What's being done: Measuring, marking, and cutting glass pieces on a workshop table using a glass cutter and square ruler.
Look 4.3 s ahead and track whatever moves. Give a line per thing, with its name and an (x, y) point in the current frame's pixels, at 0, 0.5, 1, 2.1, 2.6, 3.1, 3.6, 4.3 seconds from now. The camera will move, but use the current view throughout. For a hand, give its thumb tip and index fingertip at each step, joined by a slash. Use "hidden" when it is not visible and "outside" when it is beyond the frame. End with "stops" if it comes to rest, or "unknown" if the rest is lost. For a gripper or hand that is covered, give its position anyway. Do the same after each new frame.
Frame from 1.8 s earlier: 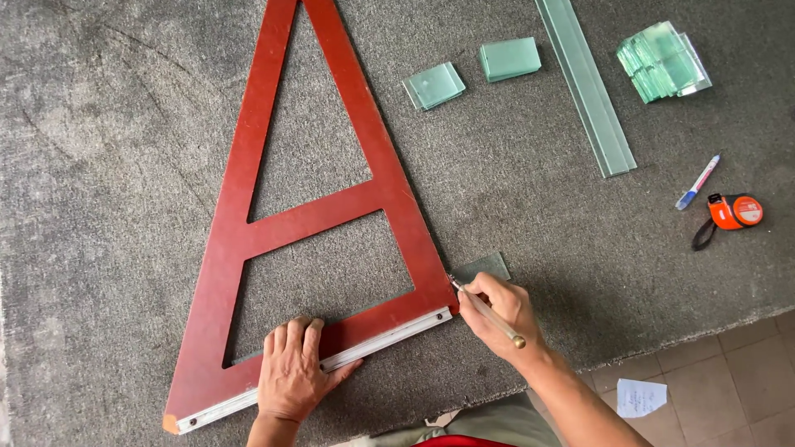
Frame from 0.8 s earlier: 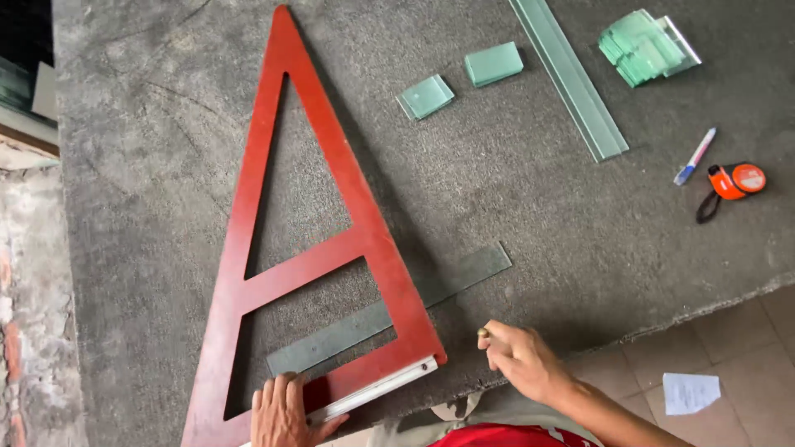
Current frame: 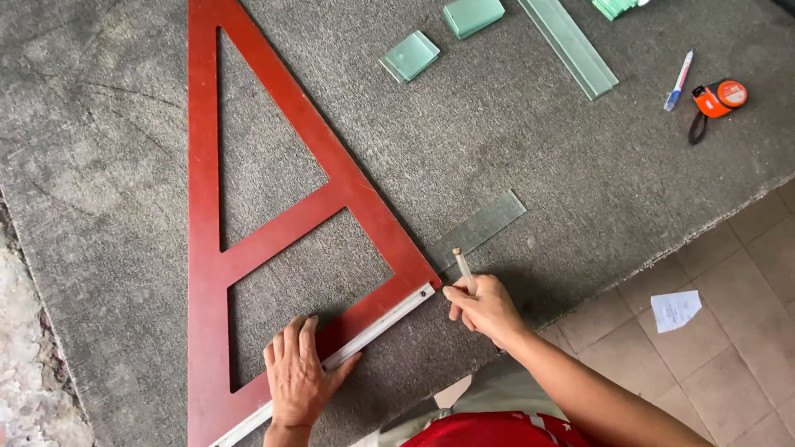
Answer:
red triangular square ruler: (283, 233) (276, 237) (284, 243) (266, 253) (257, 274) (258, 262) (256, 258) (244, 274)
brass-tipped glass cutter: (470, 279) (508, 314) (475, 284) (465, 302) (438, 317) (434, 305) (432, 300) (455, 296)
left hand: (356, 354)/(312, 319) (357, 354)/(320, 323) (367, 361)/(328, 328) (332, 381)/(281, 366) (323, 405)/(267, 391) (354, 372)/(308, 336) (371, 349)/(337, 320) (373, 354)/(330, 325)
right hand: (449, 290)/(450, 301) (487, 303)/(487, 299) (450, 275)/(458, 273) (450, 303)/(452, 310) (418, 334)/(420, 344) (414, 321)/(417, 332) (410, 314)/(414, 325) (436, 290)/(429, 292)

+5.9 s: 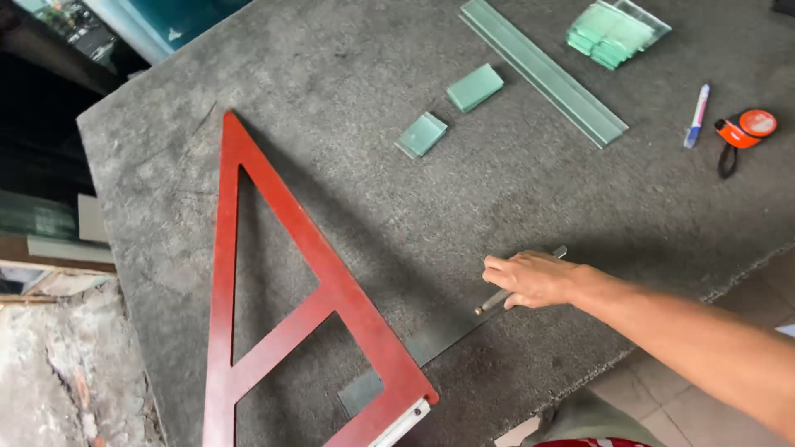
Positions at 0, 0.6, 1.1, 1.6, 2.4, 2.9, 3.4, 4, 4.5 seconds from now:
red triangular square ruler: hidden hidden (336, 290) (336, 287) (312, 301) (296, 302) (289, 310) (251, 388) (188, 423)
brass-tipped glass cutter: (515, 287) (536, 322) (483, 354) (485, 354) (501, 401) (452, 367) (458, 404) (656, 303) (635, 302)
long glass strip: (453, 323) (520, 303) stops
right hand: (510, 304)/(498, 278) (517, 334)/(528, 336) (462, 372)/(464, 377) (462, 367)/(463, 372) (498, 386)/(501, 392) (449, 353)/(459, 356) (457, 379)/(470, 382) (652, 305)/(658, 293) unknown

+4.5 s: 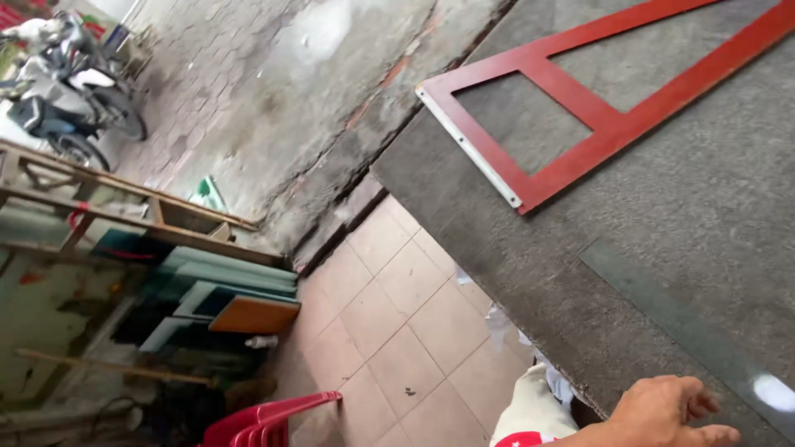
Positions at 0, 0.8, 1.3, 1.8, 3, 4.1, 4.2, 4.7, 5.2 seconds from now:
long glass strip: (696, 338) (660, 362) (669, 344) (688, 353) (664, 347) (705, 395) (702, 400) (691, 354) (721, 407)
left hand: (725, 441)/(703, 419) (732, 442)/(739, 396) outside/(778, 419) (760, 442)/outside (727, 407)/(737, 373) (706, 411)/(704, 375) (706, 410)/(700, 374) (687, 370)/(719, 340) (713, 410)/(720, 378)

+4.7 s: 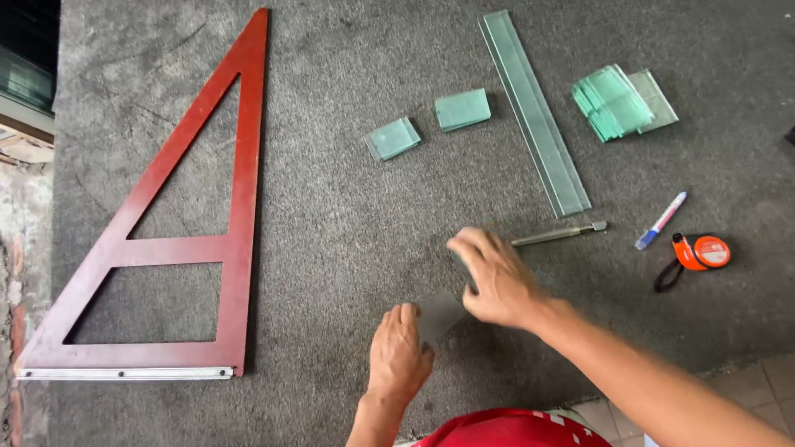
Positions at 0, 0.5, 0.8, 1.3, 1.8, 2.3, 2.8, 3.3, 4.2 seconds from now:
long glass strip: (425, 325) (465, 338) (473, 351) (426, 309) (417, 305) (421, 273) (457, 274) (472, 284) (418, 113)
small glass rectangle: (489, 243) (489, 243) (489, 243) (489, 243) (492, 229) (492, 235) (508, 243) (507, 237) (494, 234)
small glass rectangle: (486, 248) (486, 248) (486, 248) (486, 248) (490, 235) (491, 240) (506, 250) (506, 240) (494, 234)
small glass rectangle: (472, 276) (493, 250) (493, 250) (493, 250) (493, 233) (493, 238) (506, 250) (506, 242) (494, 235)
small glass rectangle: hidden hidden hidden (496, 276) (488, 241) (490, 245) (504, 257) (506, 243) (494, 235)
left hand: (427, 344)/(416, 310) (459, 352)/(444, 326) (469, 366)/(457, 344) (440, 327)/(420, 302) (435, 316)/(404, 289) (441, 284)/(410, 259) (473, 287)/(449, 253) (478, 301)/(464, 261) (414, 133)/(408, 106)
right hand: (469, 286)/(459, 239) (497, 342)/(486, 315) (499, 364)/(497, 343) (487, 294)/(499, 269) (487, 268)/(495, 206) (495, 270)/(500, 222) (507, 274)/(514, 240) (486, 296)/(471, 247) (506, 248)/(501, 213)

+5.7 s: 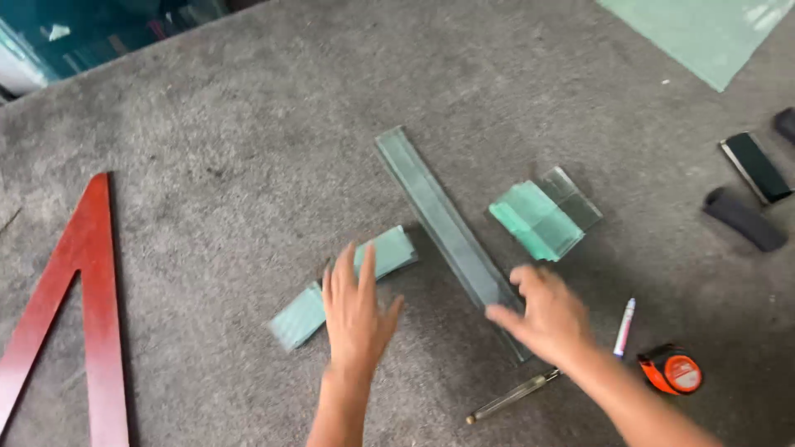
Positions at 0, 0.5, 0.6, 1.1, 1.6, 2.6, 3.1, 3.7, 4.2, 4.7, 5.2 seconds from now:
long glass strip: (455, 242) (463, 220) (471, 222) outside outside outside stops
orange tape measure: (672, 371) (672, 371) (672, 371) (672, 371) (672, 371) (646, 406) outside outside outside outside outside
white and blue marker pen: (624, 328) (624, 328) (624, 328) (624, 328) (609, 312) (689, 406) outside outside (606, 436) (565, 433) outside
right hand: (494, 302)/(514, 276) (507, 277)/(512, 283) (520, 270)/(521, 281) outside (631, 314)/(613, 295) (638, 434)/(659, 382) outside outside (570, 442)/(586, 438) (540, 441)/(554, 432) outside

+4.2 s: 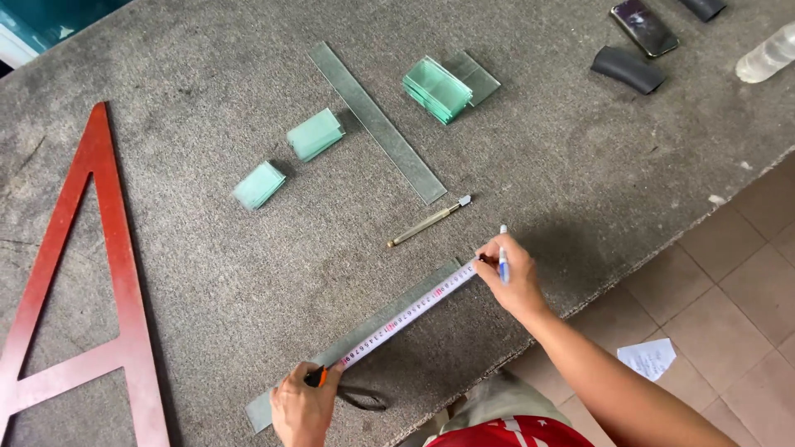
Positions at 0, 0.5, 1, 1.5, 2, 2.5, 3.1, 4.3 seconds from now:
orange tape measure: (316, 377) (301, 377) (298, 385) (302, 385) (303, 387) (304, 387) (305, 390) outside
white and blue marker pen: (503, 255) (475, 262) (479, 310) (461, 314) (459, 310) (425, 346) (410, 352) (416, 360)
left hand: (340, 366)/(318, 376) (324, 366)/(299, 370) (324, 373)/(294, 379) (331, 375)/(299, 382) (329, 377)/(299, 383) (328, 378)/(299, 381) (327, 380)/(297, 383) outside
right hand: (474, 263)/(485, 257) (453, 270)/(464, 261) (445, 315)/(448, 314) (428, 318)/(430, 317) (427, 319)/(429, 316) (393, 352)/(392, 347) (378, 355)/(382, 350) (397, 344)/(394, 329)

